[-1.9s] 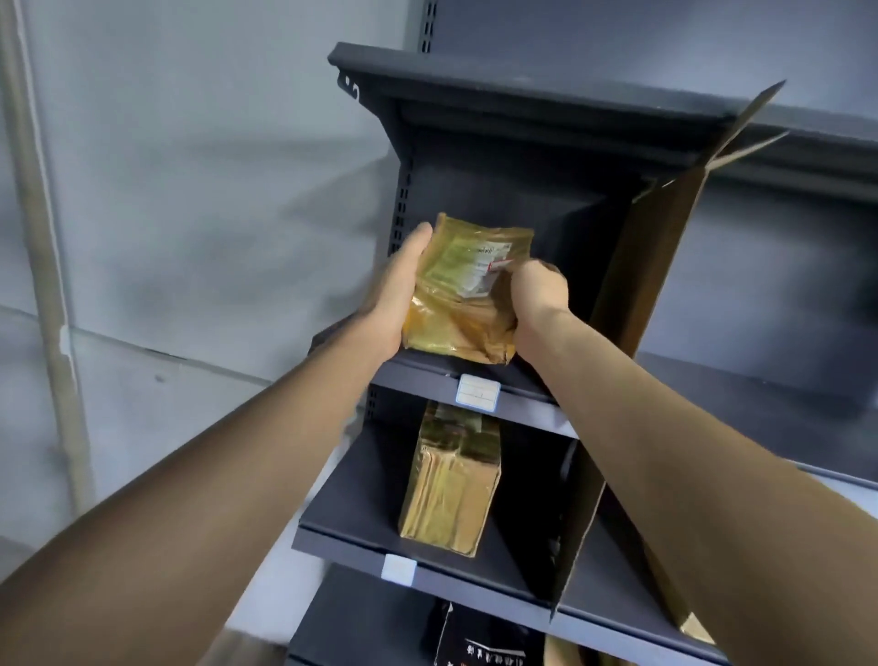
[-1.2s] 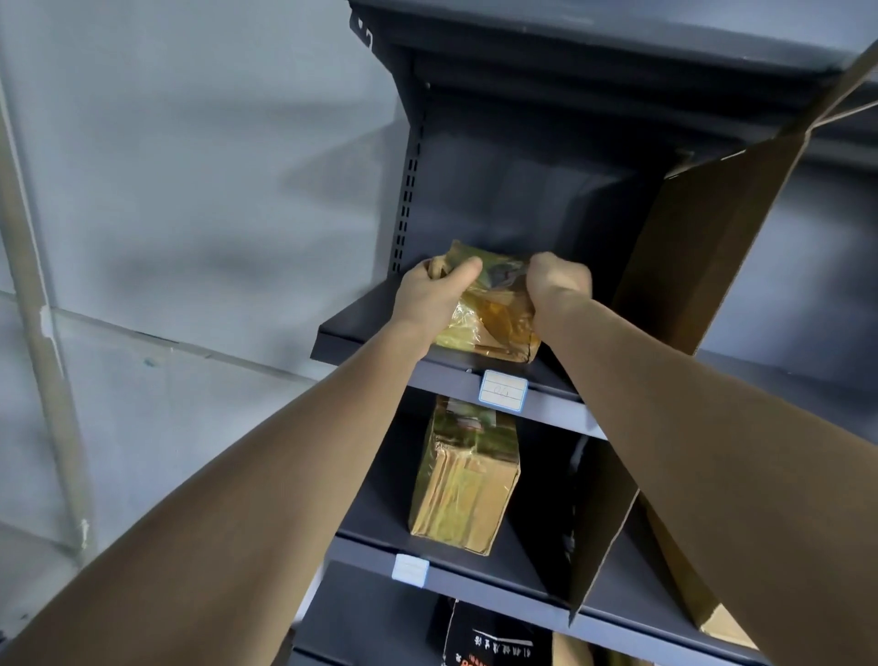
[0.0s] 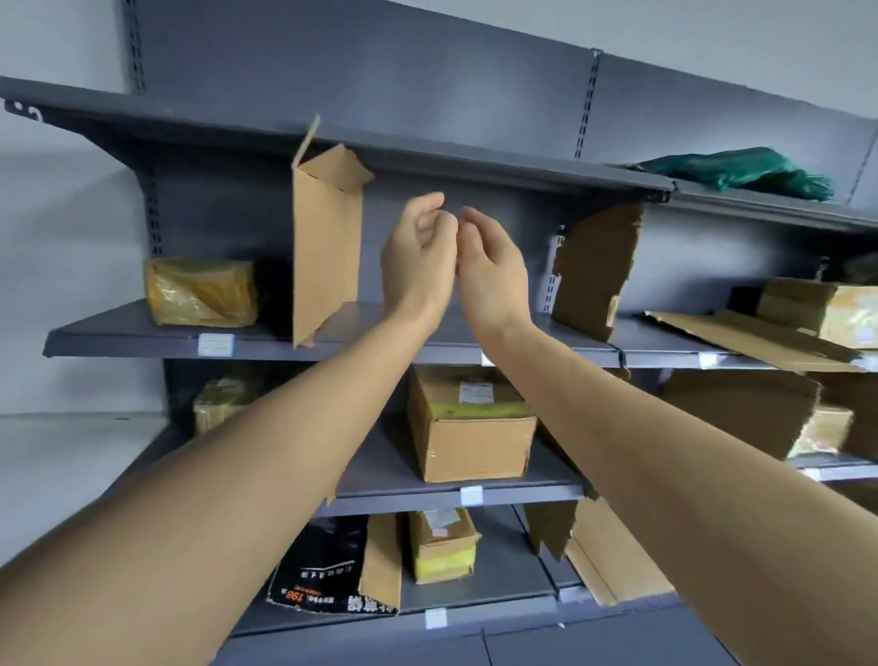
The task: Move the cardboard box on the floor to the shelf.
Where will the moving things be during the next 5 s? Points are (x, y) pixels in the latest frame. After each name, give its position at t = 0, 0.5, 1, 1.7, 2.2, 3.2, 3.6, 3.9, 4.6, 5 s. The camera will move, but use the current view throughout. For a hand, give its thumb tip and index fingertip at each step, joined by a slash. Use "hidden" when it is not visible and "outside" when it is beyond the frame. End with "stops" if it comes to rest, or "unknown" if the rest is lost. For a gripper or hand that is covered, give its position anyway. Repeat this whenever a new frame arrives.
left hand: (443, 218)/(444, 196) outside outside outside outside outside outside outside outside outside
right hand: (466, 231)/(460, 210) outside outside outside outside outside outside outside outside outside

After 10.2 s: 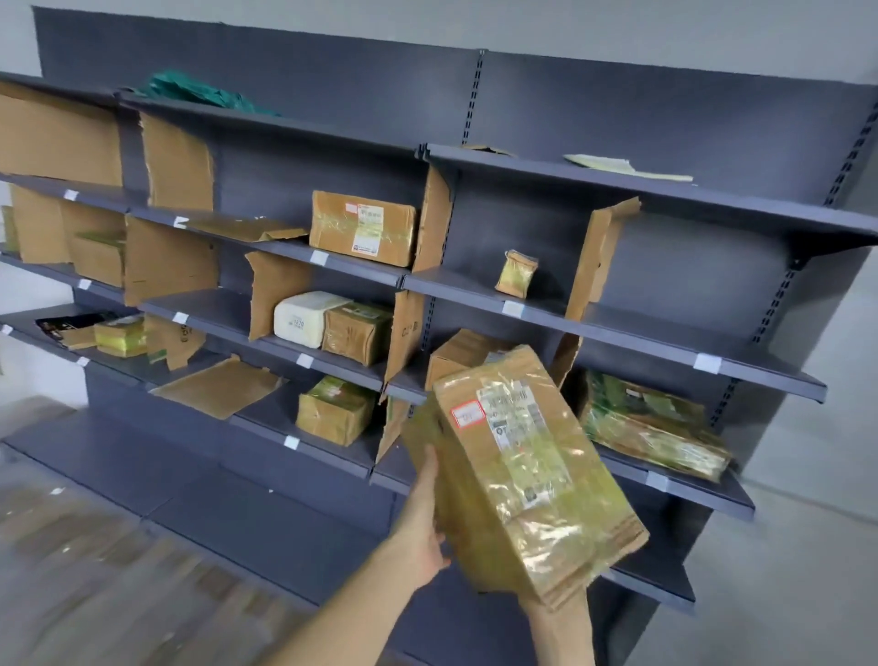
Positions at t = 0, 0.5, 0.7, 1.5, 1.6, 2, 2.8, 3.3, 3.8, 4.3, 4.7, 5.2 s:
taped cardboard box with shipping label and red sticker: (521, 474) (581, 443) (609, 486) (628, 512) (627, 513) (593, 496) (477, 402) (218, 316) (126, 286) (91, 266) (102, 258) (136, 267)
left hand: (437, 440)/(463, 479) (510, 448)/(526, 463) (522, 454)/(512, 446) (566, 461)/(552, 454) (565, 464)/(550, 456) (541, 446)/(522, 446) (442, 365)/(452, 384) (168, 273)/(187, 301) (82, 260)/(109, 276) (56, 246)/(81, 260) (85, 238)/(100, 254) (115, 251)/(123, 265)
right hand: (570, 609)/(569, 557) (753, 520)/(706, 501) (722, 520)/(651, 496) (694, 551)/(657, 494) (697, 555)/(657, 497) (630, 533)/(613, 497) (520, 391)/(501, 393) (254, 298)/(238, 305) (152, 267)/(146, 278) (113, 253)/(105, 262) (118, 248)/(110, 255) (144, 257)/(146, 258)

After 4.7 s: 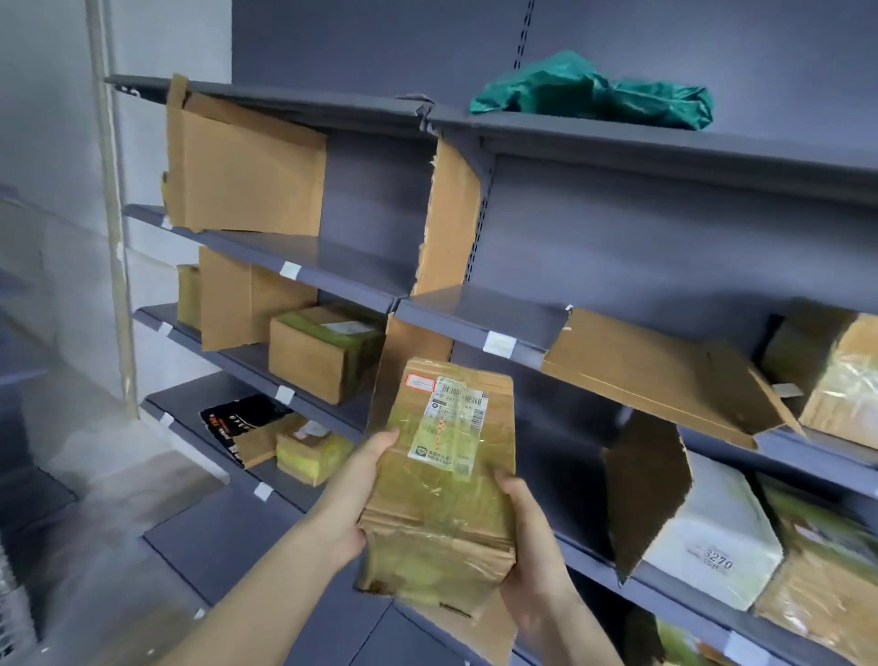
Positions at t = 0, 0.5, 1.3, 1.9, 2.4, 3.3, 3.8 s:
taped cardboard box with shipping label and red sticker: (443, 481) (459, 461) (388, 451) (396, 367) (418, 234) (504, 254) (518, 254)
left hand: (405, 428)/(419, 454) (409, 415)/(407, 430) (363, 400)/(371, 422) (369, 333)/(377, 344) (382, 217)/(396, 204) (480, 259)/(473, 228) (495, 262)/(490, 240)
right hand: (490, 469)/(455, 470) (496, 455)/(479, 443) (422, 450)/(410, 443) (379, 369)/(393, 344) (457, 268)/(450, 246) (527, 280)/(526, 269) (541, 276)/(547, 270)

